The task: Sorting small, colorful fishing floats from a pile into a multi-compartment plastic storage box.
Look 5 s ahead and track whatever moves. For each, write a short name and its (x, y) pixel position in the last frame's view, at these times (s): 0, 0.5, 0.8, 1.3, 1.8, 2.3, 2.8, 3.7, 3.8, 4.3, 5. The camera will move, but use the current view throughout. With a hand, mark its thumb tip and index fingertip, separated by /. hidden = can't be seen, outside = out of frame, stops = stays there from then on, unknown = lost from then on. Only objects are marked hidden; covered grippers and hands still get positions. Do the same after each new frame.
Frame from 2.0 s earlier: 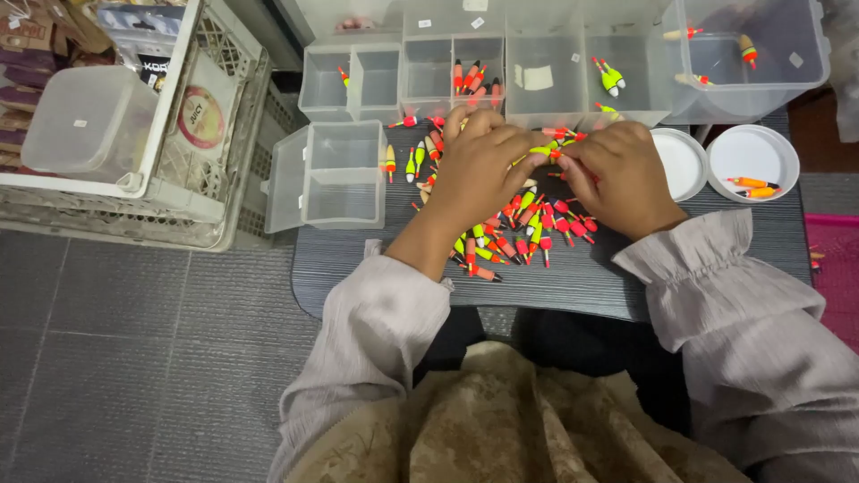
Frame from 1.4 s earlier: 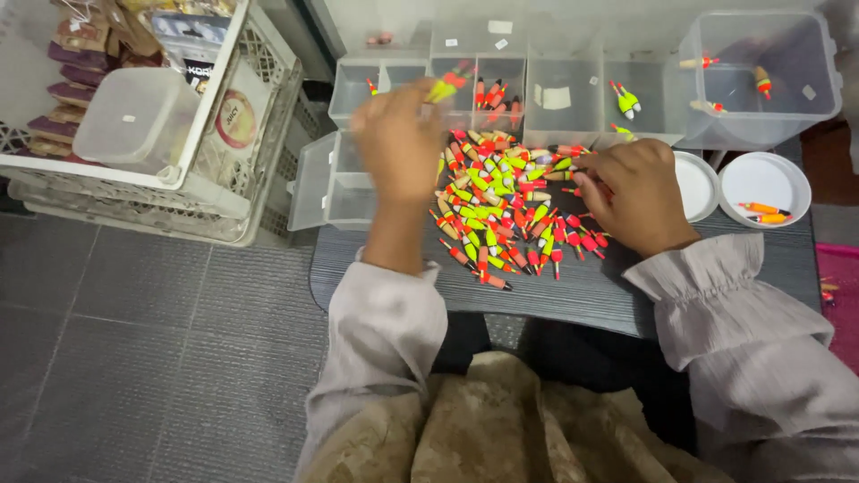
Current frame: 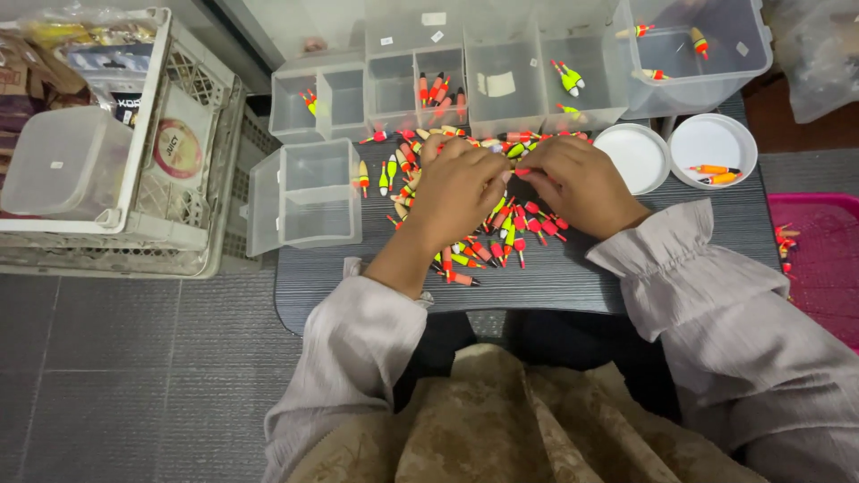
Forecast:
small red float: (522, 173) (519, 171) (518, 170) (519, 171) (519, 170) (520, 168) (521, 167) (521, 168) (521, 168) (520, 168) (438, 150)
left hand: (504, 179)/(503, 173) (504, 178)/(507, 172) (502, 175)/(507, 170) (505, 174)/(508, 169) (504, 174)/(509, 167) (504, 172)/(510, 165) (505, 172)/(511, 163) (508, 172)/(510, 165) (507, 171)/(509, 164) (508, 172)/(510, 165) (389, 110)/(377, 79)
right hand: (521, 174)/(520, 162) (515, 179)/(517, 161) (516, 179)/(515, 159) (517, 177)/(519, 161) (521, 177)/(520, 160) (518, 174)/(522, 157) (518, 177)/(519, 153) (519, 173)/(522, 157) (519, 178)/(520, 152) (519, 175)/(521, 155) (515, 201)/(520, 182)

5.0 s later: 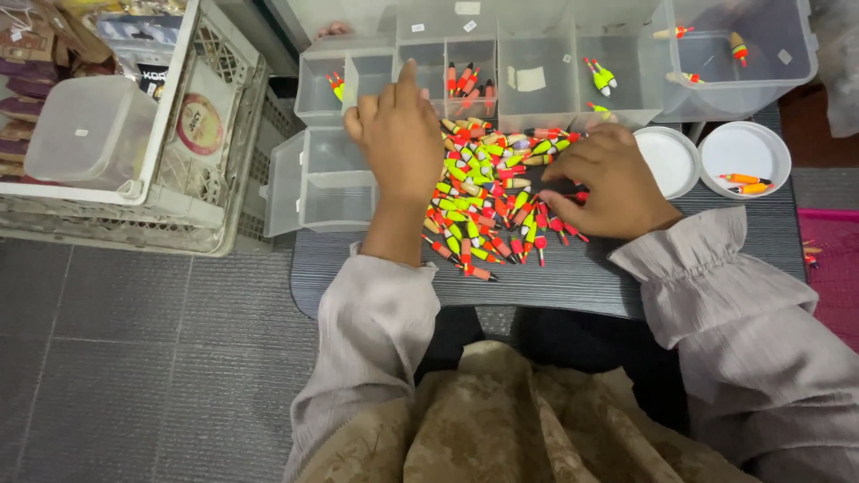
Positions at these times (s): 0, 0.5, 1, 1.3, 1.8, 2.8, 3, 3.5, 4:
small red float: (469, 141) (404, 122) (405, 101) (405, 91) stops
small red float with dark band: hidden hidden hidden hidden (577, 196) (566, 158) stops
left hand: (421, 97)/(411, 64) (408, 94)/(419, 78) (418, 57)/(429, 34) (542, 169)/(543, 158) (542, 175)/(546, 161) (551, 162)/(555, 158) stops
right hand: (542, 197)/(548, 179) (538, 210)/(543, 193) (554, 219)/(545, 196) (554, 214)/(553, 187) (563, 208)/(566, 183) (566, 167)/(575, 150) (566, 162)/(572, 147) (562, 166)/(567, 146) (559, 172)/(566, 144)

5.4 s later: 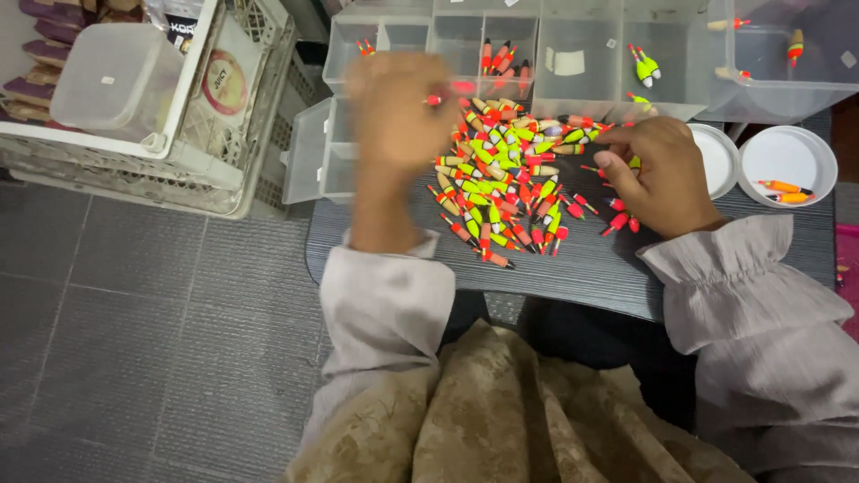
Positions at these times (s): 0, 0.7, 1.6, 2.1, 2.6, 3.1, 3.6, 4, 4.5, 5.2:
small red float with dark band: (434, 99) (396, 124) stops
slim red, black and white float: hidden (580, 198) (578, 156) (585, 157) (584, 155) (585, 153) (585, 153) (585, 152) (589, 152) (556, 121)
left hand: (446, 95)/(451, 90) (550, 162)/(550, 148) (577, 167)/(576, 149) (581, 156)/(567, 159) (580, 158)/(577, 154) (586, 158)/(581, 150) (582, 157)/(579, 153) (580, 157)/(580, 151) (580, 148)/(579, 152) (544, 131)/(543, 129)
right hand: (602, 154)/(599, 145) (584, 204)/(585, 191) (586, 163)/(588, 155) (592, 159)/(593, 162) (592, 160)/(594, 161) (595, 158)/(594, 159) (596, 157)/(594, 162) (595, 157)/(595, 161) (596, 156)/(596, 162) (593, 160)/(592, 141)

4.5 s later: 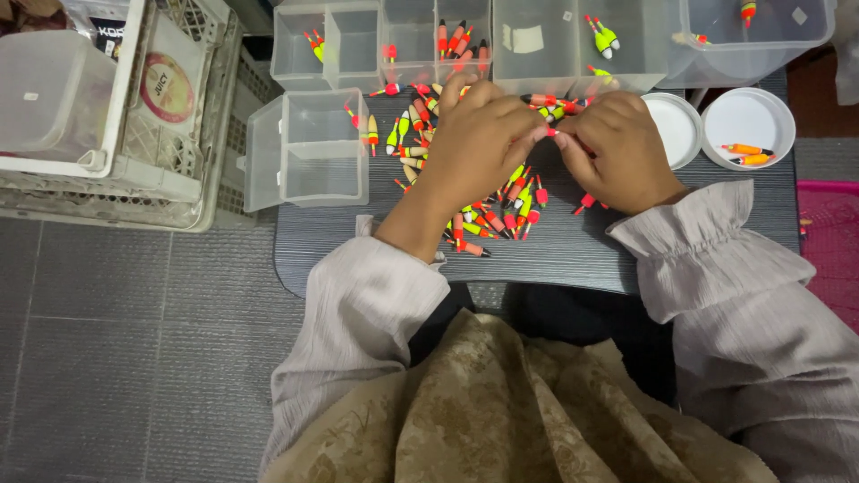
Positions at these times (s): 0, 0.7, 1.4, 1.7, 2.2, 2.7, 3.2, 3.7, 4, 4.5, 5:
slim red, black and white float: (552, 131) (516, 101) (340, 46) stops
plump red float: hidden hidden hidden (552, 151) (548, 135) (551, 133) stops
left hand: (543, 128)/(542, 132) (505, 113)/(504, 111) (498, 106)/(503, 86) (549, 151)/(532, 142) (536, 133)/(534, 138) (540, 136)/(540, 129) (539, 134)/(541, 127) (535, 128)/(536, 133) (540, 128)/(533, 133) (542, 131)/(533, 138) (543, 132)/(537, 139)
right hand: (560, 135)/(561, 140) (557, 139)/(555, 119) (533, 196)/(531, 176) (544, 159)/(547, 139) (553, 137)/(554, 127) (551, 139)/(557, 123) (550, 137)/(556, 122) (551, 138)/(558, 125) (549, 143)/(557, 119) (551, 136)/(554, 128) (552, 136)/(554, 127)

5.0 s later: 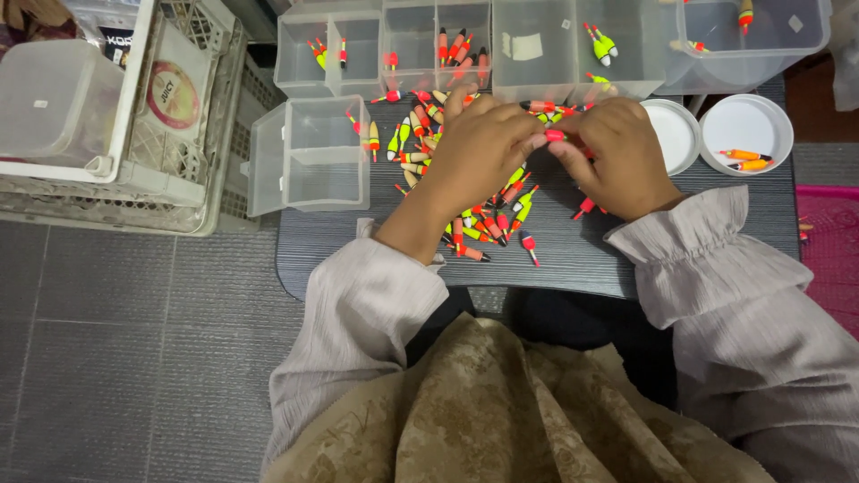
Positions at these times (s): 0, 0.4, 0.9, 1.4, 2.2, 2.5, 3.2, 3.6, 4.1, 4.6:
plump red float: (554, 136) (553, 135) (553, 136) (338, 156) (329, 188) stops
round red, navy and white float: (529, 244) (529, 244) (529, 244) (529, 244) (551, 210) (555, 164) (545, 146) (543, 149) (540, 145) (539, 144)
left hand: (542, 138)/(536, 145) (540, 138)/(532, 144) (544, 138)/(538, 144) (324, 175)/(323, 170) (342, 169)/(337, 149) (543, 172)/(543, 144) (545, 156)/(538, 142) (541, 154)/(537, 140) (544, 155)/(540, 134) (531, 147)/(525, 143)
right hand: (551, 142)/(552, 134) (548, 148)/(556, 127) (553, 142)/(552, 135) (526, 231)/(544, 203) (544, 229)/(546, 207) (546, 172)/(545, 150) (553, 153)/(551, 141) (553, 153)/(553, 146) (561, 148)/(559, 146) (560, 145)/(559, 145)

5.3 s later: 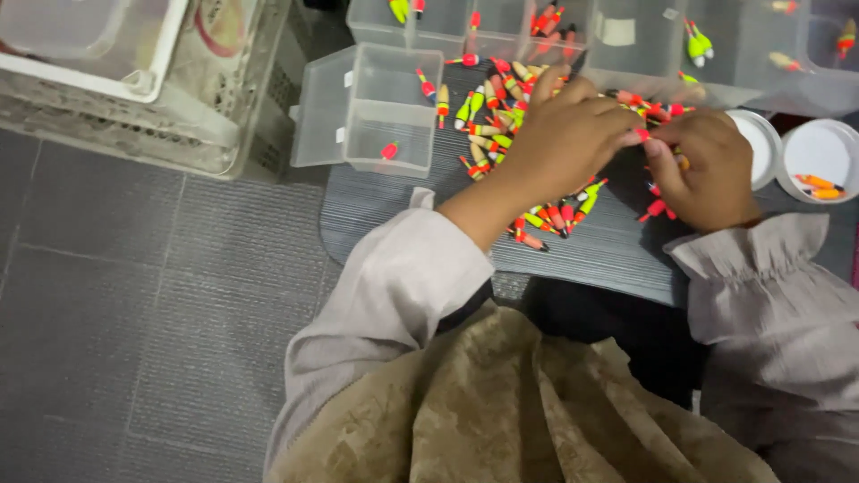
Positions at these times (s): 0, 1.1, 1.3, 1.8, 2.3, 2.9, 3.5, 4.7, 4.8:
round red, navy and white float: (640, 136) (637, 140) (557, 73) (390, 87) stops
yellow float with orange band: hidden hidden hidden (593, 205) (630, 150) (632, 145) (627, 145) (636, 142) (634, 143)
left hand: (633, 134)/(635, 129) (634, 150)/(642, 137) (551, 85)/(565, 53) (542, 93)/(544, 52) (598, 145)/(583, 160) (599, 144)/(584, 160) (593, 143)/(596, 149) (598, 138)/(628, 129) (596, 139)/(627, 129)
right hand: (653, 140)/(650, 142) (643, 147)/(644, 148) (619, 174)/(629, 147) (593, 216)/(594, 197) (624, 157)/(633, 145) (631, 153)/(635, 132) (639, 148)/(640, 150) (634, 150)/(644, 140) (641, 148)/(644, 145)

